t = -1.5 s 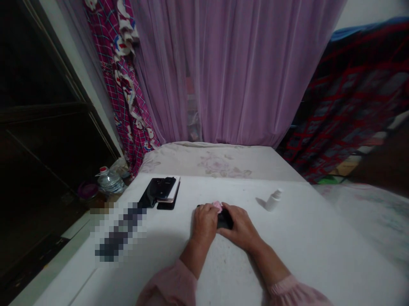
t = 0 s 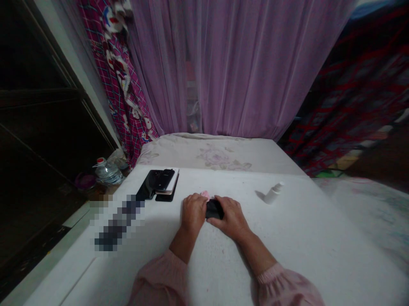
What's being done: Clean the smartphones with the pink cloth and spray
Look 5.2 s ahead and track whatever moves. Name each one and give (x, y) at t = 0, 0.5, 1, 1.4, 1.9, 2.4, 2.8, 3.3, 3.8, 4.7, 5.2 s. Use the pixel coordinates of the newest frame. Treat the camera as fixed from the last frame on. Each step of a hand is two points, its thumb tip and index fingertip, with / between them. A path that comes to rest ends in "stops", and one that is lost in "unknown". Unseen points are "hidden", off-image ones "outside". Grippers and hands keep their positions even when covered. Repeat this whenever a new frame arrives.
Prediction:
pink cloth: (204, 196) (190, 194) (212, 200) (193, 196) (210, 201) (190, 200) (206, 207) (188, 202) (187, 193) (203, 192) (197, 191)
left hand: (204, 201)/(208, 201) (190, 199)/(194, 198) (213, 206)/(216, 206) (193, 200)/(196, 201) (211, 207)/(213, 207) (189, 203)/(192, 205) (205, 215)/(209, 216) (186, 206)/(190, 206) (188, 195)/(190, 195) (202, 194)/(206, 196) (196, 194)/(198, 196)

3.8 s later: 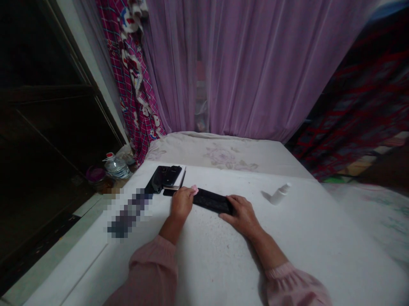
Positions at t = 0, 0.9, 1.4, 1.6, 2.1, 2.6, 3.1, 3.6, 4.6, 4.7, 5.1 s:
pink cloth: (194, 190) (209, 189) (203, 188) (195, 188) (207, 193) (201, 194) (212, 205) (196, 200) (206, 188) (205, 187) (207, 203)
left hand: (194, 191)/(196, 192) (208, 191)/(212, 193) (202, 190)/(204, 193) (195, 189)/(198, 191) (207, 197)/(210, 199) (200, 199)/(203, 201) (212, 211)/(214, 212) (194, 205)/(199, 207) (205, 192)/(208, 194) (203, 190)/(206, 192) (206, 207)/(210, 210)

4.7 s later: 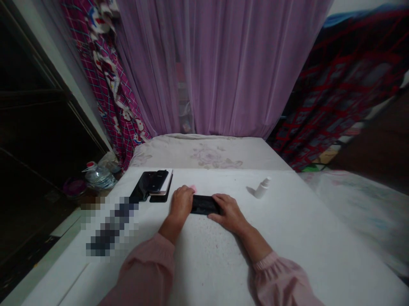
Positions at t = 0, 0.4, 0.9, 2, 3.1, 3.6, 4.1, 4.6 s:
pink cloth: (192, 189) (196, 205) (189, 191) (185, 208) (203, 189) (187, 186) (205, 194) (195, 197)
left hand: (191, 192)/(194, 194) (194, 210)/(198, 212) (187, 194)/(191, 196) (183, 213)/(190, 214) (203, 193)/(206, 194) (187, 189)/(190, 190) (204, 200)/(208, 200) (195, 202)/(198, 203)
right hand: (209, 215)/(210, 197) (210, 214)/(210, 197) (210, 215)/(210, 198) (210, 215)/(210, 198) (213, 207)/(212, 193) stops

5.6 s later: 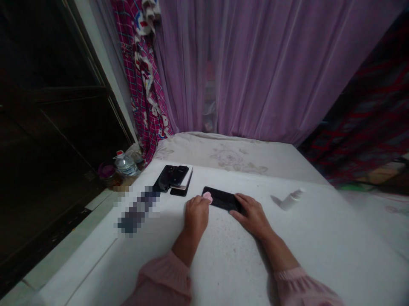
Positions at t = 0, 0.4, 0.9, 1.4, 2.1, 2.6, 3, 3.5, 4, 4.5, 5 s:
pink cloth: (207, 197) (222, 197) (207, 189) (221, 188) (201, 188) (217, 203) (220, 203) (220, 211) (217, 216) (216, 213) (217, 200)
left hand: (208, 201)/(211, 203) (223, 204)/(227, 204) (208, 191)/(210, 194) (221, 193)/(224, 195) (198, 184)/(202, 184) (218, 202)/(216, 202) (215, 201)/(217, 203) (212, 211)/(219, 211) (211, 220)/(215, 220) (214, 213)/(219, 211) (218, 203)/(218, 202)
right hand: (232, 209)/(232, 196) (231, 210)/(233, 196) (231, 210)/(233, 196) (231, 210)/(233, 196) (231, 211)/(233, 197) (227, 205)/(225, 199) (227, 205)/(226, 204) (237, 213)/(229, 207) (243, 210)/(240, 200) (230, 211)/(229, 198) (230, 212)/(230, 198)

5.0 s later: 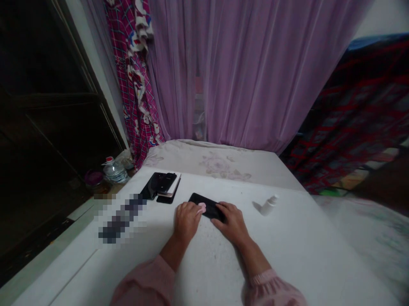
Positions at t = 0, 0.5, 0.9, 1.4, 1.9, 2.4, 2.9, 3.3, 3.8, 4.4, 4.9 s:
pink cloth: (201, 207) (198, 208) (189, 203) (205, 201) (204, 194) (194, 192) (188, 201) (187, 208) (201, 211) (209, 198) (196, 194)
left hand: (202, 210)/(203, 210) (198, 211)/(200, 210) (189, 203)/(192, 202) (204, 201)/(206, 201) (204, 193)/(204, 196) (197, 191)/(194, 194) (187, 200)/(189, 202) (185, 207)/(187, 208) (201, 212)/(203, 214) (209, 197)/(209, 200) (196, 192)/(195, 195)

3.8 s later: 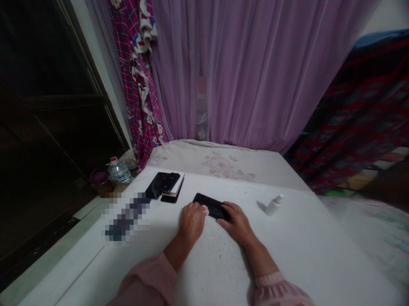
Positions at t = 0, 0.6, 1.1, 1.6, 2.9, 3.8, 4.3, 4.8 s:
pink cloth: (205, 210) (213, 197) (200, 193) (192, 201) (212, 210) (200, 192) (192, 198) (204, 208)
left hand: (205, 211)/(207, 213) (213, 196)/(213, 199) (200, 191)/(198, 194) (192, 199)/(192, 203) (212, 207)/(212, 211) (201, 191)/(200, 194) (193, 197)/(191, 201) (204, 209)/(205, 209)

